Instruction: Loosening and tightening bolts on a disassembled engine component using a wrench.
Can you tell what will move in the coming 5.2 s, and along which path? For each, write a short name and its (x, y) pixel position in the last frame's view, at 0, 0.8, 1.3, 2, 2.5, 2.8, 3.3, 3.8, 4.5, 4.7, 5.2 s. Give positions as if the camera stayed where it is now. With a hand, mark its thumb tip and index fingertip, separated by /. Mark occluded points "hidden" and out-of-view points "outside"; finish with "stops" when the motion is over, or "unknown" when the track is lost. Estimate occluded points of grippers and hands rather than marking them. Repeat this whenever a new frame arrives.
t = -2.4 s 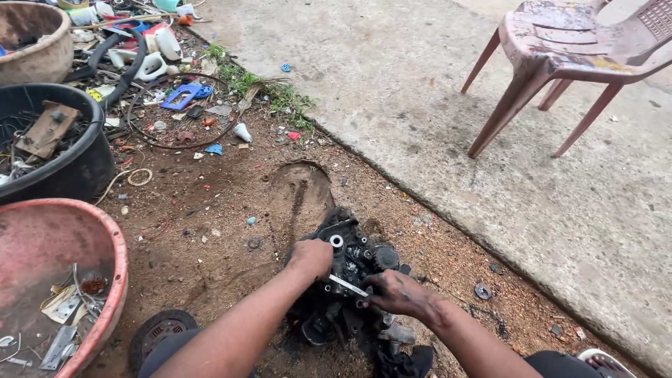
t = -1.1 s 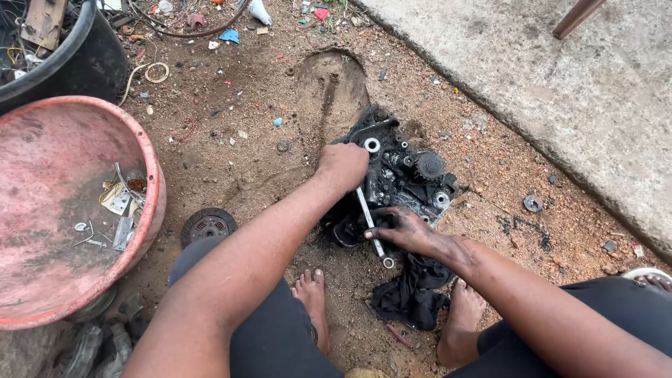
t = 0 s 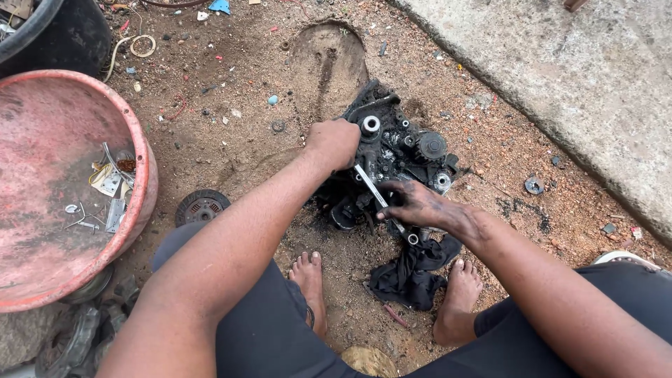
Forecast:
silver ring wrench: (380, 198) (385, 196) (389, 192) (386, 194) (395, 165) (381, 196) (395, 162) (380, 197) (376, 199) (382, 193) (387, 188)
right hand: (378, 217)/(375, 188) (389, 213)/(390, 196) (390, 208)/(387, 199) (391, 207)/(391, 199) (408, 173)/(415, 164) (388, 213)/(390, 207) (408, 170)/(411, 159) (379, 215)/(380, 198) (377, 213)/(380, 197) (385, 210)/(385, 198) (391, 203)/(393, 195)

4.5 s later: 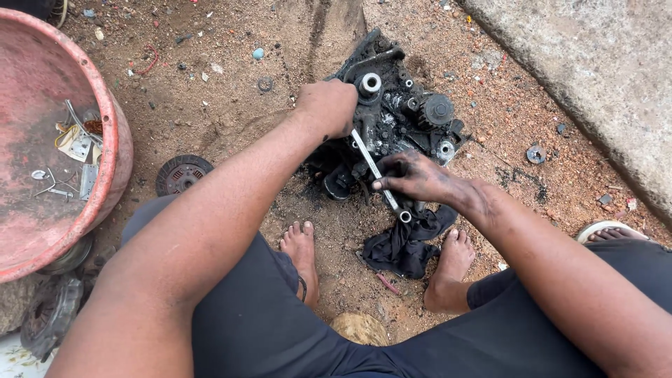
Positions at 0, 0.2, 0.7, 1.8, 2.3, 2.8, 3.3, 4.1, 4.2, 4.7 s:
silver ring wrench: (376, 171) (383, 164) (389, 159) (386, 166) (389, 155) (377, 170) (395, 142) (396, 137) (397, 136) (368, 178)
right hand: (378, 186)/(380, 169) (387, 184)/(386, 170) (394, 176)/(395, 167) (393, 185)/(383, 162) (397, 176)/(396, 158) (380, 193)/(375, 166) (412, 157)/(412, 143) (414, 150)/(414, 139) (418, 154)/(419, 142) (372, 200)/(379, 176)

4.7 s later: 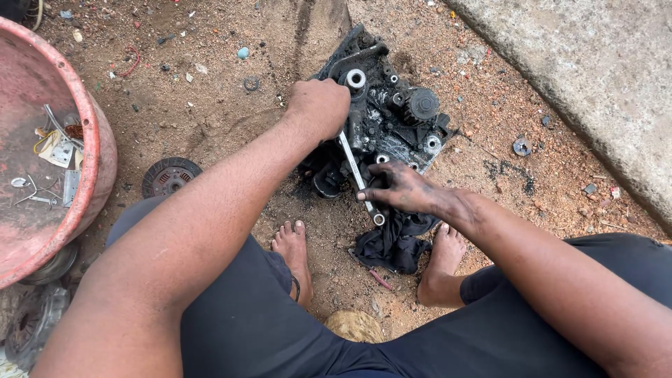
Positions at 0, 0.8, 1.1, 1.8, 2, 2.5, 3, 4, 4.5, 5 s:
silver ring wrench: (358, 175) (365, 169) (380, 150) (363, 168) (369, 166) (354, 177) (388, 133) (389, 129) (366, 175) (393, 131)
right hand: (362, 198)/(369, 173) (369, 194)/(369, 178) (393, 169)/(385, 157) (370, 197)/(380, 187) (380, 196)/(390, 190) (360, 201)/(368, 192) (407, 153)/(414, 147) (434, 153)/(430, 148) (387, 234)/(395, 223) (429, 167)/(448, 158)

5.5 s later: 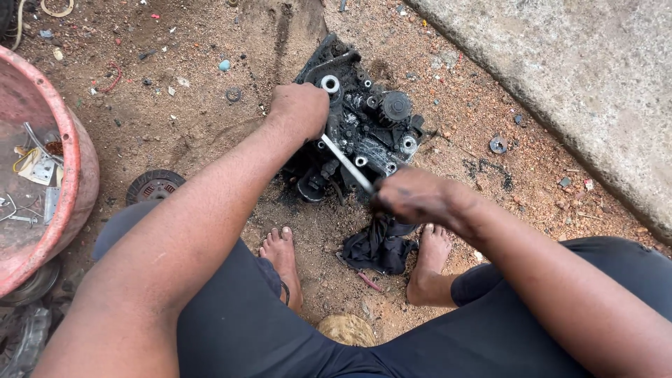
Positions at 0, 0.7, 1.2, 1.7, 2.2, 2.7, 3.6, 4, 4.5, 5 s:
silver ring wrench: (353, 170) (343, 176) (372, 128) (359, 154) (359, 157) (374, 131) (373, 135) (373, 137) (359, 137) (346, 165)
left hand: (314, 126)/(307, 114) (310, 125)/(305, 111) (312, 124)/(302, 112) (311, 127)/(306, 114) (307, 126)/(303, 118) (304, 129)/(301, 123) (306, 131)/(295, 127) (314, 134)/(305, 125) (307, 129)/(305, 121) (306, 127)/(304, 119)
right hand: (383, 200)/(386, 207) (361, 233)/(372, 223) (418, 150)/(430, 149) (390, 178)/(403, 186) (391, 208)/(413, 198) (437, 153)/(442, 153) (416, 160)/(423, 153) (419, 163)/(428, 158) (405, 145)/(406, 144) (365, 208)/(360, 188)

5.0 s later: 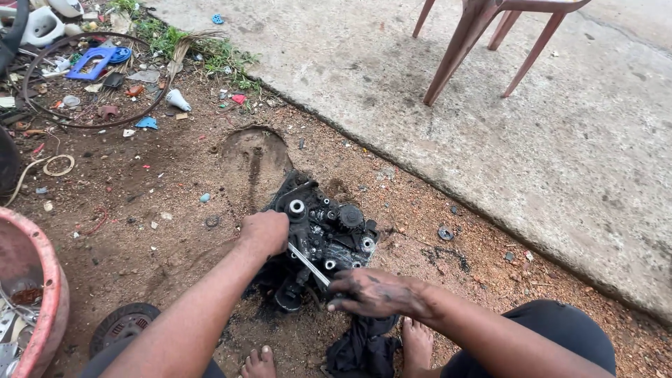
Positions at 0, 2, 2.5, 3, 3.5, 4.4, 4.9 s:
silver ring wrench: (312, 268) (332, 246) (327, 254) (324, 246) (315, 267) (318, 261) (327, 242)
right hand: (331, 304)/(326, 287) (349, 254)/(344, 241) (348, 294)/(351, 287) (353, 270)/(365, 260) (331, 291)/(321, 275) (333, 279)/(326, 276) (344, 247)/(335, 236)

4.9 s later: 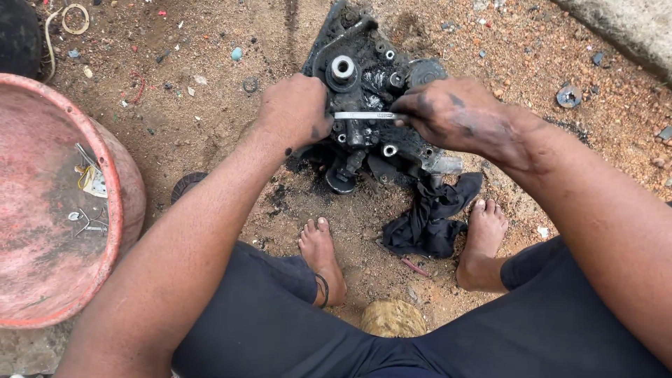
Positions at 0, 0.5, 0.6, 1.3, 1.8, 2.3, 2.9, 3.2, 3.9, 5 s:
silver ring wrench: (381, 116) (367, 165) (365, 166) (373, 160) (379, 119) (369, 167) (378, 155) (367, 163) (364, 167) (367, 144)
left hand: (320, 120)/(307, 113) (312, 118)/(306, 109) (313, 119)/(304, 110) (324, 120)/(309, 113) (316, 120)/(307, 115) (316, 118)/(309, 109) (323, 113)/(311, 109) (310, 117)/(306, 108) (313, 113)/(306, 106) (304, 109)/(304, 106)
right hand: (406, 122)/(393, 106) (375, 180)/(378, 170) (372, 180)/(371, 166) (378, 171)/(378, 158) (404, 127)/(391, 118) (371, 182)/(367, 165) (385, 165)/(380, 151) (371, 183)/(369, 165) (371, 180)/(368, 166) (373, 151)/(378, 123)

